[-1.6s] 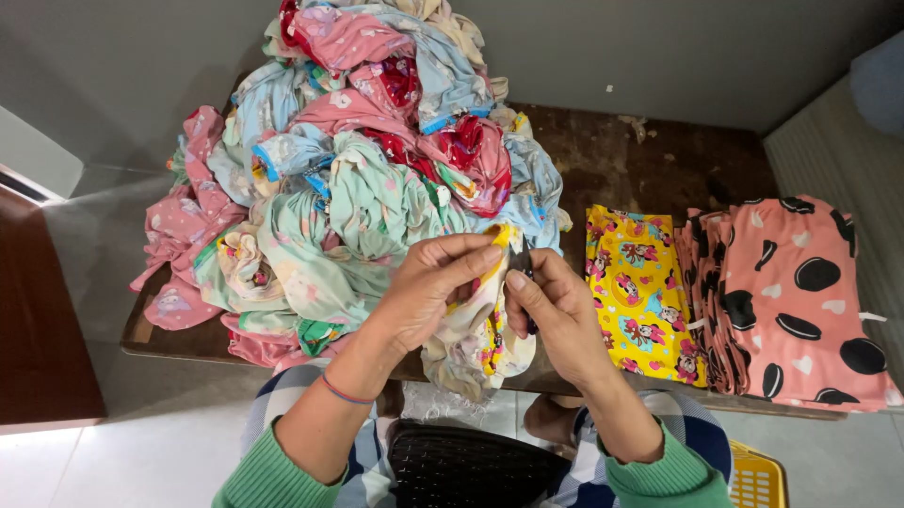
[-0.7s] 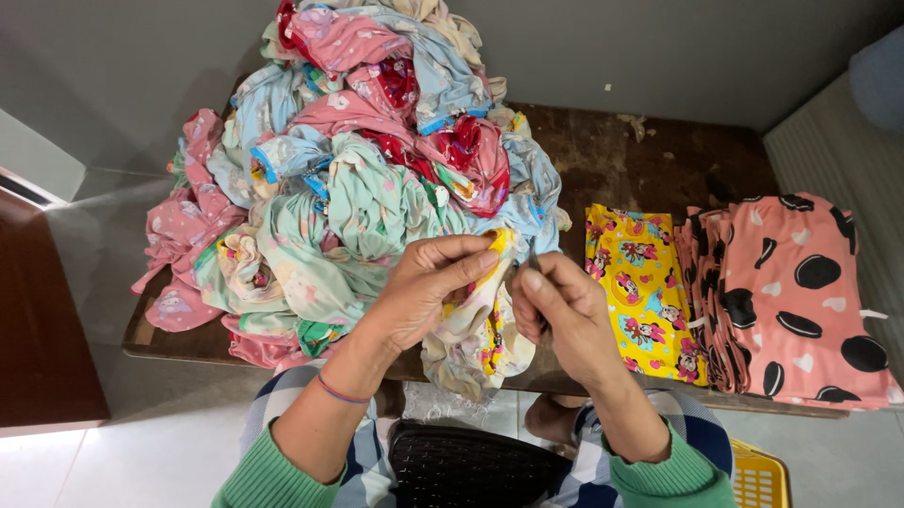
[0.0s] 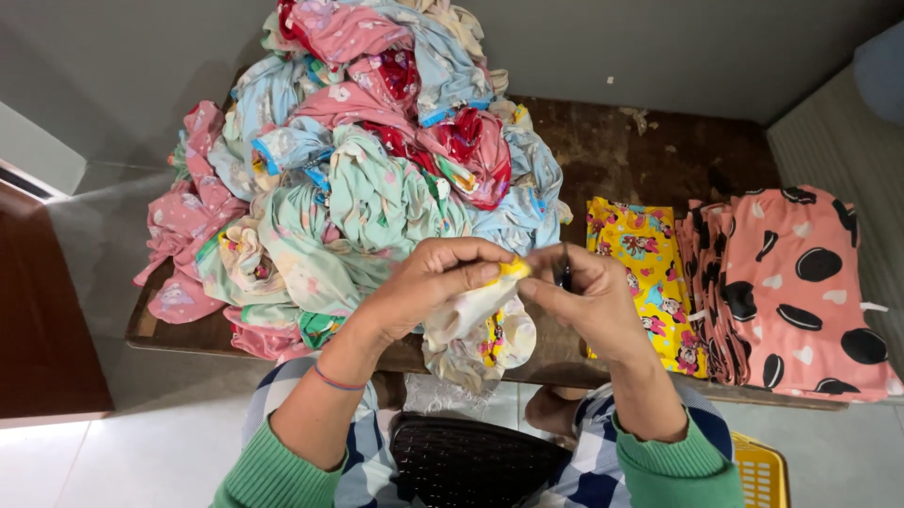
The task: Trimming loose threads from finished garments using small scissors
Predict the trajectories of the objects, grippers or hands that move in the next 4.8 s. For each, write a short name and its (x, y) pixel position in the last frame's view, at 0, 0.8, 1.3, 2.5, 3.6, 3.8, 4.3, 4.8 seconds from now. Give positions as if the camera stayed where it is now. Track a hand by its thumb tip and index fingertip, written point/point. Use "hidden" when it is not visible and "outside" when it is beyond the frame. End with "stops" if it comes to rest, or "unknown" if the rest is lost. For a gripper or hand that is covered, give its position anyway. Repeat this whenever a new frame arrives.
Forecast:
yellow Minnie Mouse print pants: (477, 327) (477, 328) (478, 333) (506, 316) (534, 314) (513, 339) (543, 304) (514, 326)
small dark thread snips: (565, 272) (581, 275) (570, 275) (676, 250) hidden hidden (641, 242) (614, 255)
left hand: (498, 265)/(514, 260) (508, 271)/(522, 272) (500, 284)/(522, 284) (425, 322)/(428, 323) (503, 314)/(508, 313) (514, 307)/(521, 304) (503, 316)/(504, 304) (511, 292)/(516, 277)
right hand: (518, 288)/(524, 264) (530, 281)/(545, 264) (543, 314)/(533, 306) (639, 242)/(654, 240) (600, 242)/(604, 231) (523, 314)/(519, 280) (609, 238)/(618, 233) (558, 258)/(568, 242)

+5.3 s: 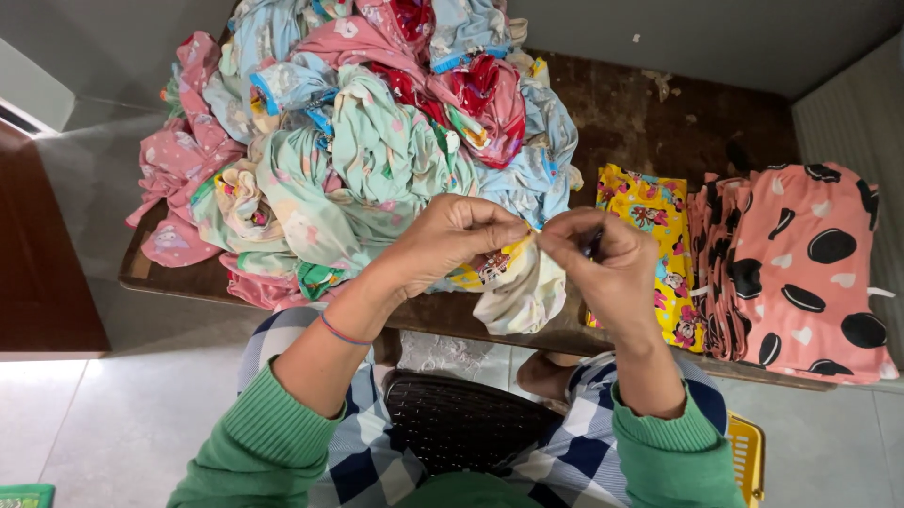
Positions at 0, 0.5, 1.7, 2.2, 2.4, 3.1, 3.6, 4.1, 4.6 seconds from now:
small dark thread snips: (595, 241) (585, 248) (576, 248) (592, 238) (585, 238) (591, 236) (596, 227) (596, 235) (597, 235)

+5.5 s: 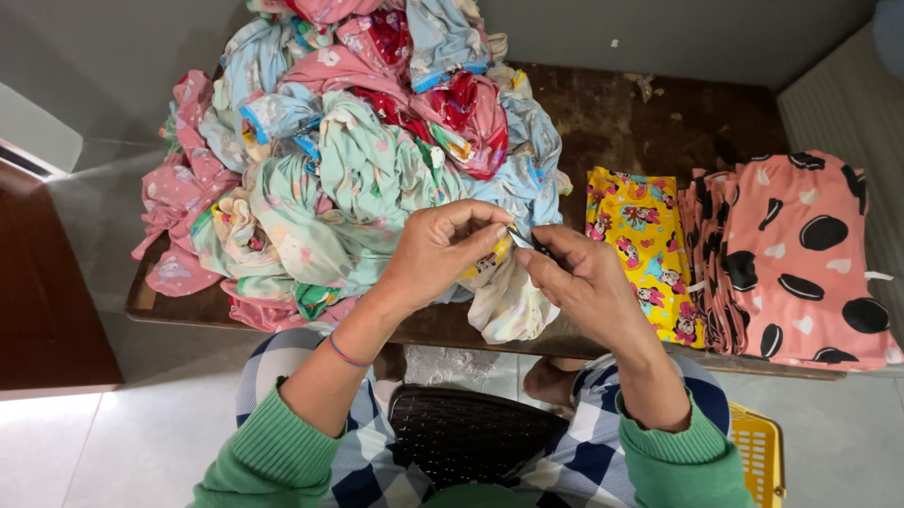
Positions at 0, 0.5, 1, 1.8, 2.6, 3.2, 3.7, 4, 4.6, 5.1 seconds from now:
yellow Minnie Mouse print pants: (508, 294) (517, 293) (515, 299) (507, 295) (507, 294) (509, 296) (484, 273) (470, 271) (443, 306) (448, 384)
small dark thread snips: (534, 246) (542, 245) (556, 242) (535, 251) (532, 259) (544, 247) (555, 241) (520, 307) (536, 298) (570, 304)
left hand: (505, 227)/(511, 217) (508, 230)/(515, 215) (511, 257)/(519, 209) (498, 236)/(500, 191) (501, 238)/(498, 192) (505, 250)/(512, 205) (427, 178)/(436, 156) (362, 145)/(368, 136) (371, 184)/(389, 172) (480, 347)/(487, 307)
right hand: (527, 254)/(520, 245) (530, 250)/(524, 247) (513, 252)/(525, 225) (519, 265)/(521, 245) (517, 267)/(512, 271) (525, 271)/(526, 234) (537, 264)/(545, 244) (536, 325)/(522, 297) (513, 326)/(529, 316) (529, 344)/(535, 315)

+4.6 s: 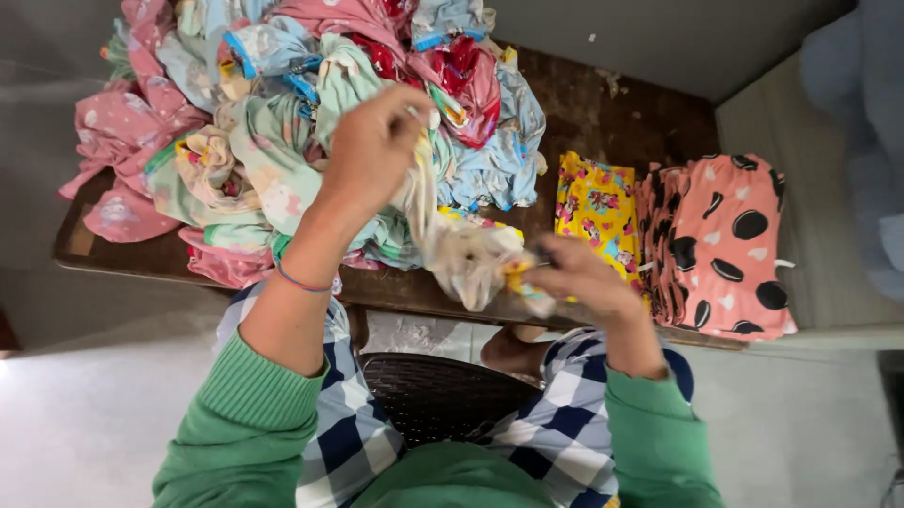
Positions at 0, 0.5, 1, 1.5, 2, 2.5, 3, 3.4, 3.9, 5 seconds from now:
yellow Minnie Mouse print pants: (466, 254) (484, 320) (504, 306) (498, 334) (483, 291) (521, 293) (551, 374) (498, 334) (458, 324) (533, 384)
small dark thread snips: (542, 257) (600, 252) (615, 257) (536, 272) (546, 278) stops
left hand: (418, 122)/(438, 112) (524, 284)/(528, 249) (485, 303)/(478, 299) (484, 308)/(476, 298) (541, 366)/(552, 373) (595, 409)/(548, 361) outside (380, 326)/(396, 292) (302, 276)/(347, 258) outside
right hand: (521, 281)/(536, 272) (566, 283)/(569, 259) (590, 260)/(592, 258) (531, 278)/(534, 269) (495, 304)/(496, 278) (468, 316)/(465, 283) (442, 355)/(433, 314) (468, 405)/(454, 362) (581, 327)/(595, 322) (532, 299)/(528, 282)

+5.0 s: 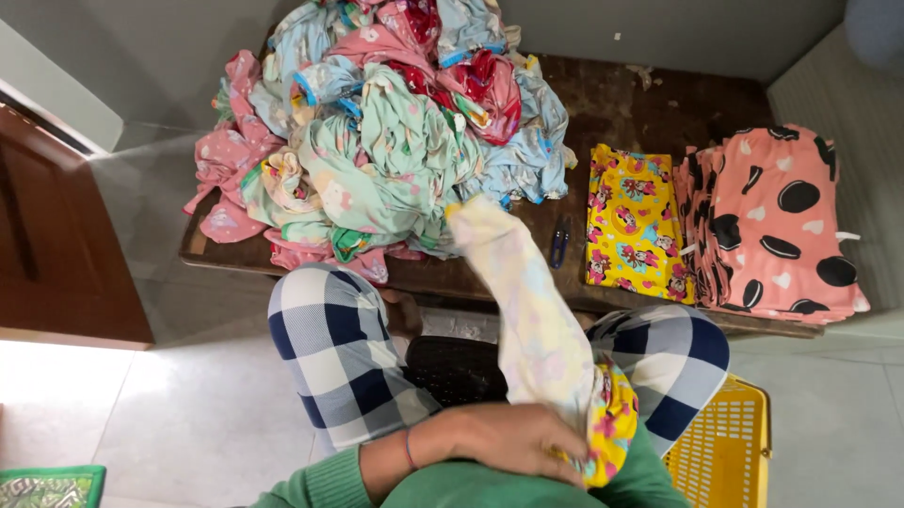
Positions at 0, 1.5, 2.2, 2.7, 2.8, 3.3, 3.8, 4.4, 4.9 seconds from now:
yellow Minnie Mouse print pants: (544, 336) (497, 352) (483, 373) (481, 377) (508, 351) (529, 331) (495, 354) (505, 326) (493, 348)
left hand: (580, 486)/(562, 476) (493, 335)/(504, 316) (523, 333)/(529, 338) (526, 331)/(529, 347) (492, 309)/(501, 316) (454, 277)/(447, 299) (498, 311)/(511, 324) (422, 252)/(416, 279) (525, 312)/(525, 272)
right hand: (553, 272)/(549, 257) (593, 298)/(581, 320) (529, 352)/(538, 349) (529, 345)/(530, 330) (581, 314)/(578, 316) (686, 265)/(675, 284) (562, 303)/(544, 263) (640, 279)/(633, 296) (542, 284)/(544, 296)

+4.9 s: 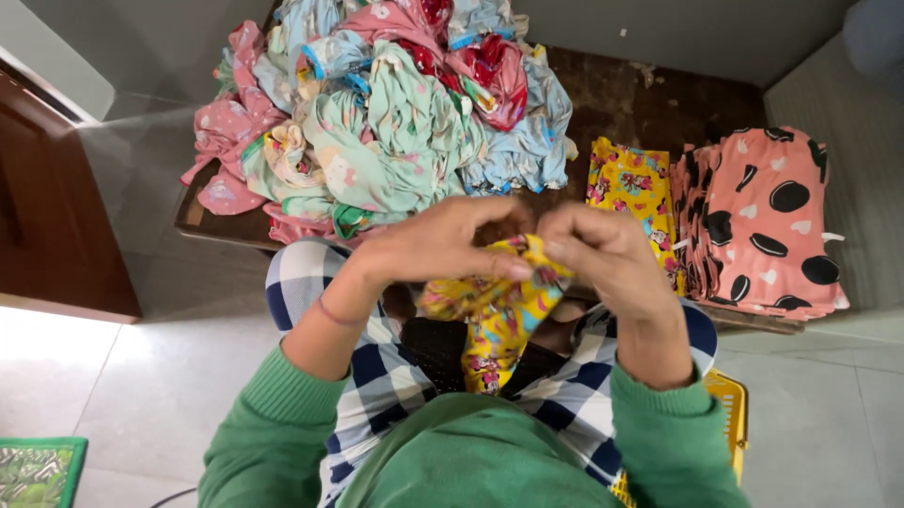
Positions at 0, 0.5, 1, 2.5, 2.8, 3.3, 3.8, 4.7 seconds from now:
yellow Minnie Mouse print pants: (501, 303) (548, 239) (515, 208) (585, 123) (506, 183) (524, 176) (529, 173) (507, 160)
left hand: (537, 266)/(535, 233) (486, 143)/(464, 151) (488, 103)/(448, 114) (440, 154)/(449, 160) (527, 118)/(534, 121) (531, 143)/(536, 152) (525, 167)/(530, 158) (507, 137)/(522, 93)
right hand: (553, 243)/(553, 256) (762, 211)/(753, 208) (669, 175)/(691, 159) (728, 42)/(754, 2) (513, 165)/(512, 95) (544, 157)/(542, 94) (618, 106)/(610, 111) (547, 209)/(560, 200)

